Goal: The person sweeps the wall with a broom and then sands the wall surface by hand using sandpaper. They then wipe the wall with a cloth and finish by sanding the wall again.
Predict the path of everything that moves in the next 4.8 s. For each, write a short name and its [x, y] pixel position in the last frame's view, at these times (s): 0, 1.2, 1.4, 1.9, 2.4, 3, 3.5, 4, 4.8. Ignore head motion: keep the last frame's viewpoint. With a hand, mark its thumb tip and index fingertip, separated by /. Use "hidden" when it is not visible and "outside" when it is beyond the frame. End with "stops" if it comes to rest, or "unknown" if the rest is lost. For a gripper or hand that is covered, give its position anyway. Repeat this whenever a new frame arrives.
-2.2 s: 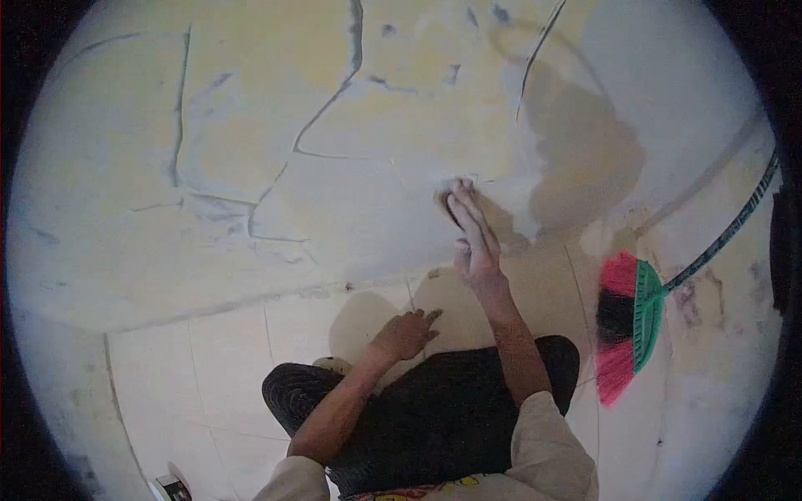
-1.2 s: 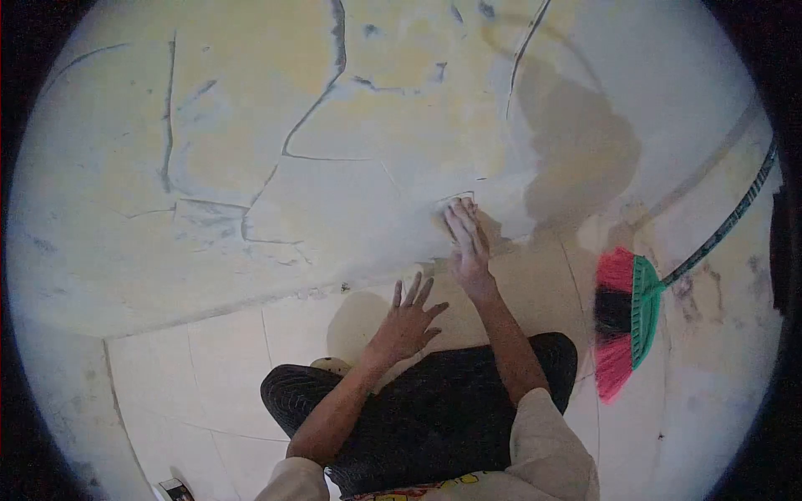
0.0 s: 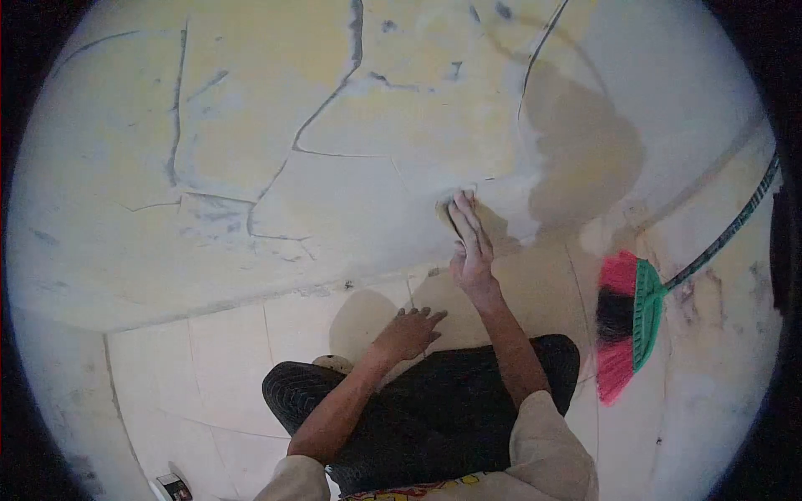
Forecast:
folded piece of sandpaper: [457, 209] [473, 199] [477, 215] [468, 219] [466, 211] [459, 216] [462, 198] [472, 208] [463, 217]
right hand: [454, 230]/[453, 202] [469, 225]/[469, 194] [463, 231]/[464, 204] [461, 231]/[461, 204] [464, 232]/[465, 205] [454, 230]/[454, 204] [454, 228]/[458, 197] [455, 235]/[458, 202] [465, 231]/[465, 204]

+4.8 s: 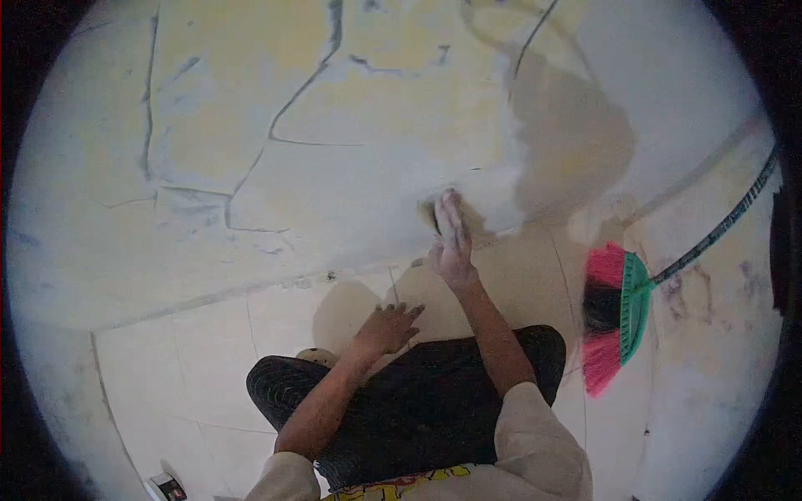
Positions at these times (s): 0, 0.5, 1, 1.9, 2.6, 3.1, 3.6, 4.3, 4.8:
folded piece of sandpaper: [440, 208] [439, 193] [440, 202] [438, 201] [444, 212] [446, 208] [449, 202] [441, 211] [462, 197]
right hand: [443, 222]/[441, 195] [434, 223]/[441, 189] [429, 227]/[435, 196] [431, 227]/[444, 197] [439, 232]/[451, 205] [433, 226]/[446, 195] [435, 224]/[455, 195] [436, 228]/[453, 198] [449, 221]/[473, 191]

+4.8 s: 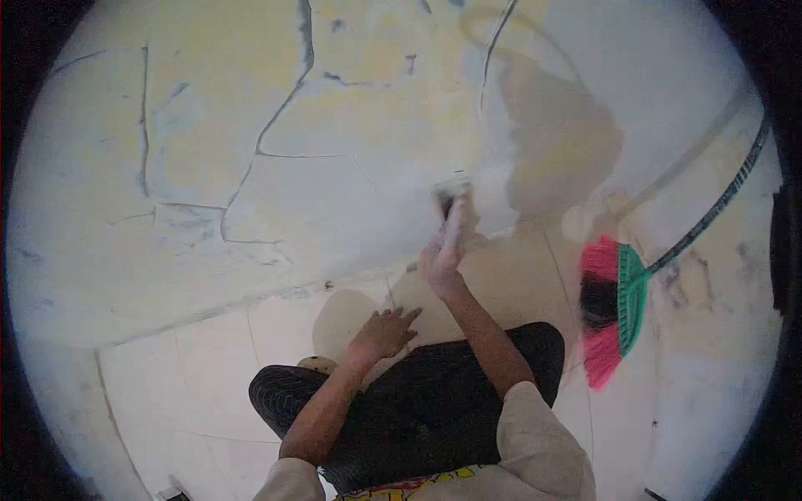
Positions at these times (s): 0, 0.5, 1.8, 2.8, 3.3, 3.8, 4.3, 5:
folded piece of sandpaper: [451, 199] [473, 201] [473, 210] [482, 210] [480, 209] [478, 211] [466, 217] [474, 216]
right hand: [440, 224]/[462, 192] [452, 219]/[482, 192] [456, 216]/[460, 214] [477, 203]/[477, 201] [468, 211]/[466, 208] [469, 211]/[470, 210] [465, 207]/[459, 206] [470, 204]/[467, 201]

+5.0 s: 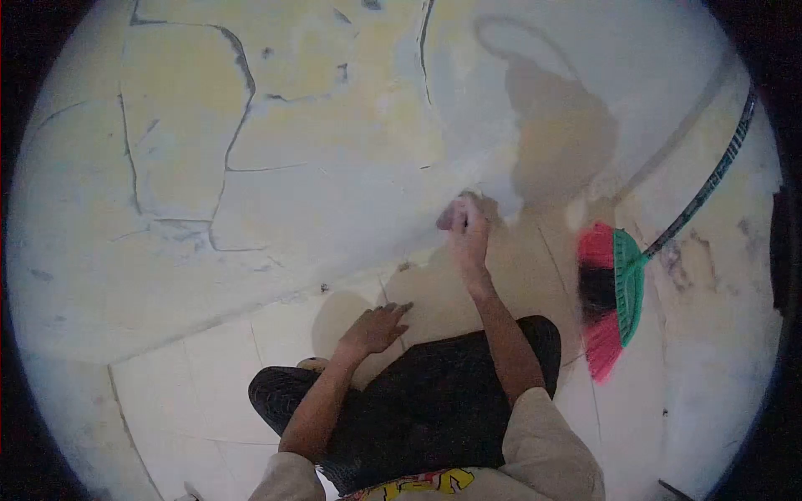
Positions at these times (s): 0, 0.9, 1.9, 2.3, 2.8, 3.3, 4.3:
folded piece of sandpaper: [456, 212] [458, 210] [455, 212] [474, 204] [447, 213] [448, 211] [453, 212]
right hand: [450, 200]/[449, 197] [459, 195]/[457, 205] [457, 199]/[453, 207] [471, 195]/[466, 197] [441, 203]/[443, 208] [450, 203]/[445, 213] [449, 197]/[444, 203]

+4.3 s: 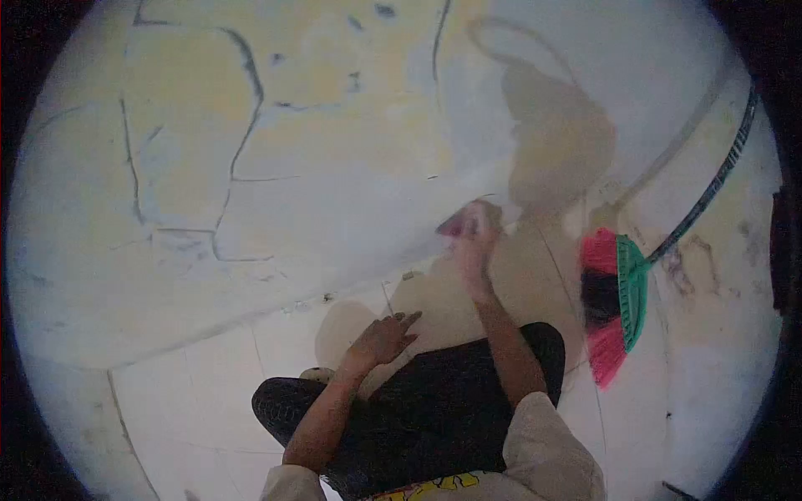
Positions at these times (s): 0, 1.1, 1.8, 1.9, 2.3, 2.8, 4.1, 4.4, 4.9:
folded piece of sandpaper: [460, 222] [426, 320] [439, 299] [444, 307] [437, 296] [281, 225] [325, 215] [314, 202] [312, 207]
left hand: [412, 333]/[413, 310] [419, 331]/[412, 321] [403, 310]/[397, 297] [417, 321]/[416, 293] [418, 323]/[423, 297] [302, 237]/[281, 225] [326, 240]/[308, 209] [319, 235]/[296, 198] [313, 236]/[295, 199]
right hand: [455, 207]/[451, 212] [424, 314]/[439, 306] [445, 291]/[450, 277] [448, 292]/[456, 277] [440, 293]/[443, 274] [442, 284]/[445, 265] [420, 303]/[422, 294] [420, 302]/[425, 294] [415, 307]/[418, 295]

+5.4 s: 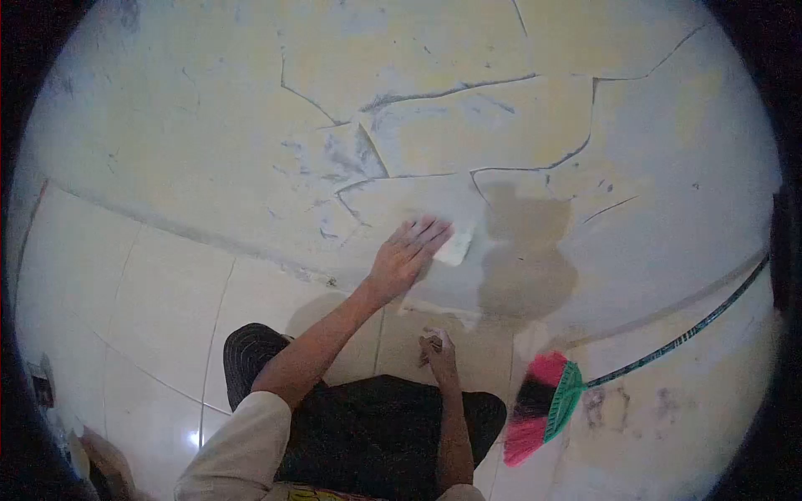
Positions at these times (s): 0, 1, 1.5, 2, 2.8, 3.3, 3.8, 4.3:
folded piece of sandpaper: [449, 242] [460, 236] [464, 238] [440, 252] [440, 252] [457, 240] [479, 226] [459, 236]
left hand: [428, 252]/[448, 221] [437, 250]/[455, 216] [442, 254]/[464, 220] [423, 260]/[439, 234] [424, 261]/[440, 233] [436, 253]/[455, 224] [455, 240]/[475, 209] [433, 247]/[456, 217]

